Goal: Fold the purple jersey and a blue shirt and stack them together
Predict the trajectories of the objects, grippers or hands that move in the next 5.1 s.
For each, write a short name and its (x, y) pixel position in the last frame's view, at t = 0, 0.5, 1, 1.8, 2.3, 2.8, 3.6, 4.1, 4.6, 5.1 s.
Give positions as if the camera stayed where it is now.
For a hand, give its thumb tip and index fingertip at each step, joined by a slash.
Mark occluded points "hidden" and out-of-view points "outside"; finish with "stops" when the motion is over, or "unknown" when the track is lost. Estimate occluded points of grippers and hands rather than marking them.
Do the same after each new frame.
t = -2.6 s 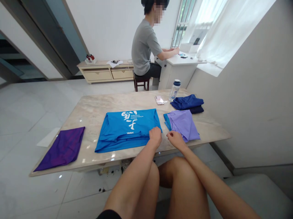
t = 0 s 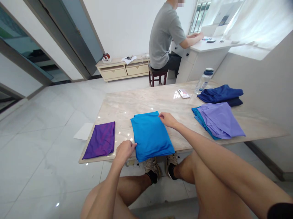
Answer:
bright blue shirt with white print: (152, 135) (154, 137) (154, 135) (151, 135) (151, 130) (149, 123) (154, 133) (153, 135) (153, 134) (145, 133)
left hand: (136, 144)/(133, 153) (141, 146)/(135, 151) (138, 148)/(135, 152) (142, 127)/(139, 130) (141, 126)/(139, 128) (130, 118)/(125, 124) (137, 131)/(135, 136) (140, 137)/(136, 145) (144, 129)/(139, 134) (141, 126)/(134, 130)
right hand: (160, 118)/(157, 118) (145, 117)/(145, 115) (146, 115)/(146, 114) (161, 126)/(163, 127) (161, 121)/(169, 124) (164, 107)/(169, 113) (163, 125)/(170, 129) (167, 135)/(174, 134) (165, 125)/(169, 129) (179, 124)/(177, 127)

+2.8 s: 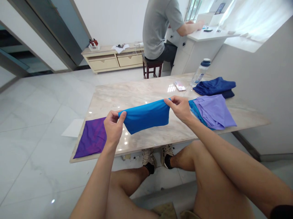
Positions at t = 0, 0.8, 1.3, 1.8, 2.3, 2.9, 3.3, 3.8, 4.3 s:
bright blue shirt with white print: (146, 116) (150, 127) (150, 128) (149, 128) (143, 129) (64, 134) (90, 139) stops
left hand: (126, 112)/(120, 118) (133, 125)/(130, 130) (136, 132)/(132, 139) (140, 123)/(135, 128) (138, 120)/(130, 124) (37, 130)/(33, 134) (75, 153)/(73, 156) (106, 131)/(101, 124) (164, 154)/(165, 153)
right hand: (163, 99)/(167, 106) (160, 118)/(166, 122) (164, 128)/(171, 127) (162, 118)/(166, 123) (176, 117)/(173, 120) (173, 118)/(173, 120) (167, 118)/(169, 122) (161, 123)/(163, 126) (173, 121)/(171, 124)

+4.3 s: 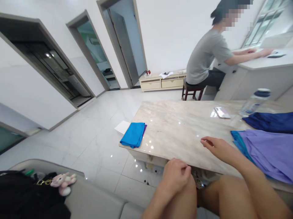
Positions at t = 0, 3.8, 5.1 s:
left hand: (183, 164)/(185, 166) (187, 177)/(190, 183) (199, 170)/(195, 175)
right hand: (199, 141)/(197, 144) (222, 193)/(211, 183) (207, 172)/(208, 167)

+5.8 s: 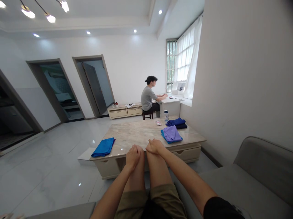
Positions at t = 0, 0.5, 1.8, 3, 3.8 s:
left hand: (138, 149)/(137, 146) (133, 172)/(130, 167) (142, 214)/(145, 173) (132, 217)/(151, 192) (117, 215)/outside
right hand: (146, 148)/(150, 143) (153, 168)/(155, 154) (131, 204)/(127, 174) outside/(122, 189) (154, 186)/(162, 203)

